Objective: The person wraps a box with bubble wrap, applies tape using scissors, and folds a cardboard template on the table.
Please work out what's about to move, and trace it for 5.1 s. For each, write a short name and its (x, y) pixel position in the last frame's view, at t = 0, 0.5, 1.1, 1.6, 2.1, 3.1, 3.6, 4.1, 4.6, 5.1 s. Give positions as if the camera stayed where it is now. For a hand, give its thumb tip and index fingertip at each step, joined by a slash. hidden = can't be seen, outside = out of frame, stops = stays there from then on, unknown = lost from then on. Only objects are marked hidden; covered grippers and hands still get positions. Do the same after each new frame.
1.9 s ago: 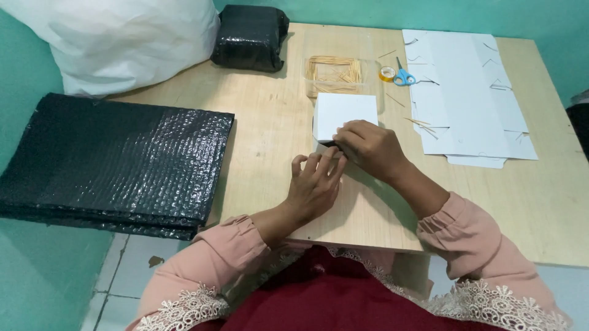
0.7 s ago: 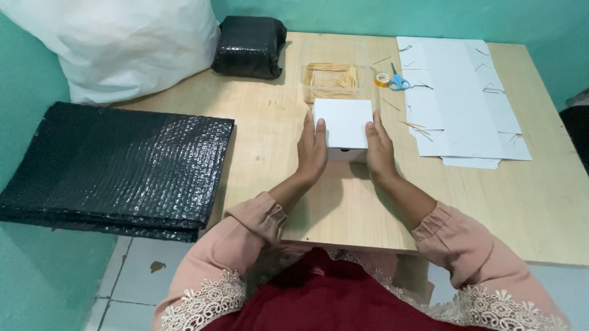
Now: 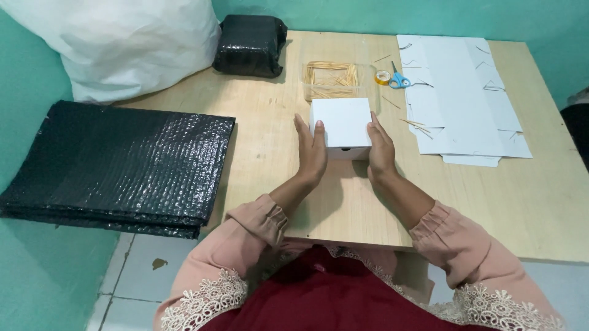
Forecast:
white cardboard box: (341, 127) (341, 125) (293, 119) (261, 96) (262, 64) stops
black bubble wrap sheet: (121, 162) (121, 162) (121, 162) (121, 162) (121, 162) (105, 156) (179, 187) (219, 160) (342, 134) (328, 163)
left hand: (316, 121)/(296, 116) (315, 123)/(306, 119) (270, 118)/(266, 106) (240, 92)/(240, 86) (233, 172)/(221, 148) (176, 159)/(157, 139) (138, 146)/(145, 135) (155, 58)/(155, 24) (197, 35)/(208, 35) (238, 97)/(233, 102)
right hand: (371, 127)/(373, 113) (370, 128)/(373, 112) (308, 127)/(327, 107) (270, 112)/(298, 87) (244, 136)/(235, 124) (190, 150)/(181, 147) (241, 139)/(249, 89) (298, 177)/(290, 158) (476, 84)/(464, 76) (400, 83)/(402, 76)

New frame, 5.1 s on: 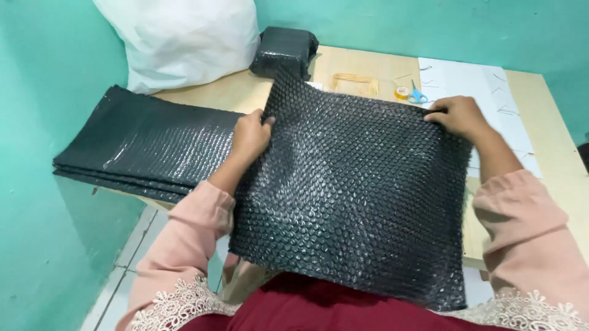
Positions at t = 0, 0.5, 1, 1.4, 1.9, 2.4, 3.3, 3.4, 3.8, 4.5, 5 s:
white cardboard box: (316, 86) (316, 86) (316, 86) (292, 93) (288, 84) (303, 68) (387, 169) (385, 172) (375, 178) (376, 182) (372, 182)
black bubble wrap sheet: (350, 188) (352, 185) (350, 184) (350, 189) (350, 195) (356, 198) (370, 207) (373, 211) (372, 219) stops
left hand: (271, 118)/(265, 122) (277, 145)/(264, 129) (278, 91)/(264, 91) (281, 90)/(276, 109) (279, 89)/(267, 89) (339, 190)/(333, 173) (348, 196)/(345, 154) (338, 192)/(340, 142) (319, 199)/(309, 164) (318, 196)/(293, 163) (308, 193)/(280, 161)
right hand: (425, 119)/(427, 113) (402, 119)/(405, 100) (321, 96)/(330, 107) (313, 104)/(325, 124) (303, 95)/(325, 91) (321, 75)/(345, 66) (408, 166)/(419, 160) (406, 170)/(417, 164) (394, 174)/(407, 169) (398, 183)/(407, 171) (398, 182)/(405, 170)

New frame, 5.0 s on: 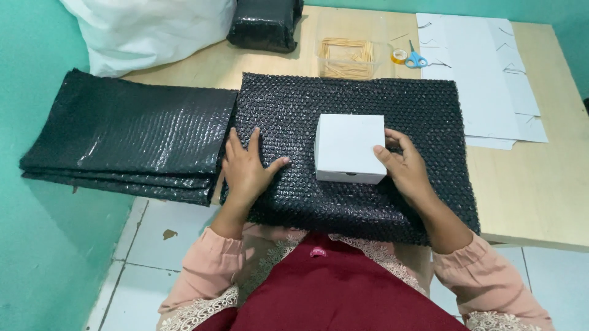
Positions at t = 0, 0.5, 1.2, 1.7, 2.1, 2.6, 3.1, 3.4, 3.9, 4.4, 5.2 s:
black bubble wrap sheet: (350, 186) (347, 184) (343, 187) (391, 154) (381, 157) (386, 161) (389, 164) (392, 166) (396, 165) (374, 164) (357, 163)
left hand: (288, 163)/(256, 131) (260, 188)/(243, 181) (257, 203)/(235, 195) (335, 197)/(333, 187) (375, 229)/(381, 213) (360, 171)/(368, 162) (384, 183)/(371, 141) (383, 187)/(378, 142) (385, 192)/(392, 153) (386, 190)/(386, 157) (322, 137)/(323, 144)
right hand: (376, 145)/(385, 132) (346, 168)/(361, 126) (332, 178)/(326, 149) (336, 179)/(329, 151) (399, 137)/(397, 117) (368, 152)/(360, 131) (417, 149)/(423, 129) (448, 168)/(482, 163) (464, 162)/(460, 158) (378, 129)/(386, 127) (337, 150)/(339, 148)

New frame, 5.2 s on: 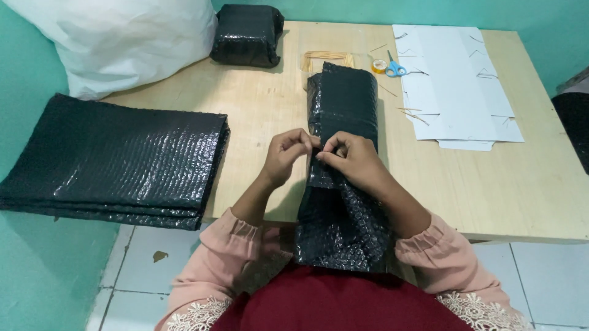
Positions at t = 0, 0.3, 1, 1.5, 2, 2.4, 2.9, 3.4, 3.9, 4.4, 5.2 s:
black bubble wrap sheet: (344, 167) (344, 166) (344, 164) (344, 162) (343, 162) (341, 162) (341, 162) (342, 161) (341, 163) (341, 163) (341, 155)
left hand: (308, 144)/(309, 150) (334, 116)/(321, 111) (359, 147)/(359, 127) (360, 160)/(360, 120) (361, 163)/(357, 124) (360, 163)/(357, 124) (359, 163)/(356, 125) (322, 192)/(336, 190) (295, 212)/(325, 200) (312, 204)/(327, 199) (317, 204)/(315, 204)
right hand: (324, 155)/(325, 154) (322, 166)/(323, 163) (329, 210)/(324, 181) (327, 231)/(302, 219) (374, 231)/(351, 227) (368, 205)/(341, 205) (368, 217)/(329, 209) (365, 220)/(331, 210) (364, 222)/(332, 211) (367, 224)/(333, 214) (381, 227)/(362, 214)

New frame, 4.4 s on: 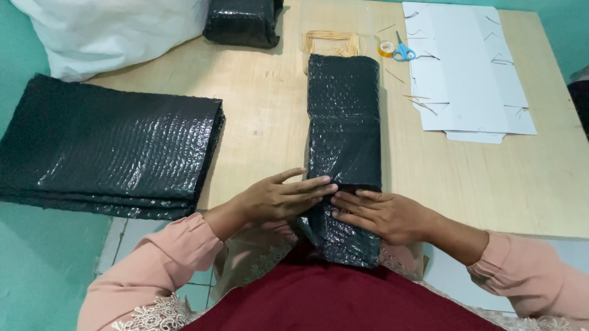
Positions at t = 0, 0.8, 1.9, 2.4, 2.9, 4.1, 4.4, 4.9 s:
black bubble wrap sheet: (343, 159) (344, 151) (343, 131) (340, 128) (339, 125) (339, 132) stops
left hand: (311, 202)/(326, 198) (317, 204)/(314, 203) (318, 163)/(312, 171) (320, 158)/(314, 159) (331, 179)/(331, 168) (371, 200)/(350, 155) (357, 160)/(351, 134) (354, 165)/(349, 137)
right hand: (368, 224)/(333, 213) (384, 230)/(364, 214) (372, 155)/(376, 157) (365, 157)/(373, 148) (359, 157)/(359, 130) (335, 102)/(314, 110) (332, 104)/(314, 108) (364, 85)/(379, 97)

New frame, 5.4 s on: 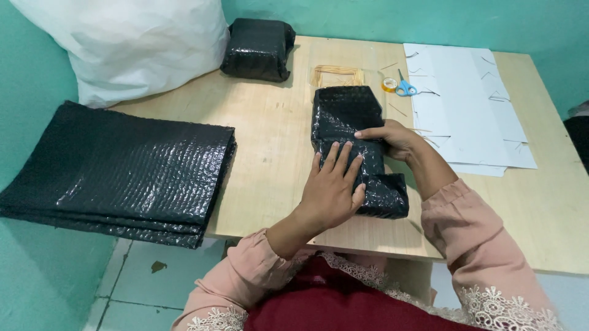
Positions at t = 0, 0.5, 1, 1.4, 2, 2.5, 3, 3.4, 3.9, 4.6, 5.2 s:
black bubble wrap sheet: (352, 152) (354, 152) (355, 156) (355, 165) (355, 171) (350, 167) (349, 167) (352, 171) (345, 175) stops
left hand: (362, 185)/(360, 159) (363, 187)/(360, 160) (361, 187)/(358, 159) (363, 188)/(356, 164) (359, 181)/(351, 174) (355, 184)/(347, 182) (345, 176)/(339, 176) (338, 159)/(367, 146) (318, 165)/(342, 135) (310, 145)/(308, 150) (337, 170)/(337, 141)
right hand: (352, 136)/(354, 126) (357, 136)/(358, 117) (363, 141)/(355, 114) (370, 161)/(353, 148) (383, 172)/(364, 160) (372, 180)/(362, 164) (375, 181)/(362, 166) (372, 181)/(361, 171) (371, 180)/(361, 171) (371, 180)/(359, 171) (374, 178)/(363, 168)

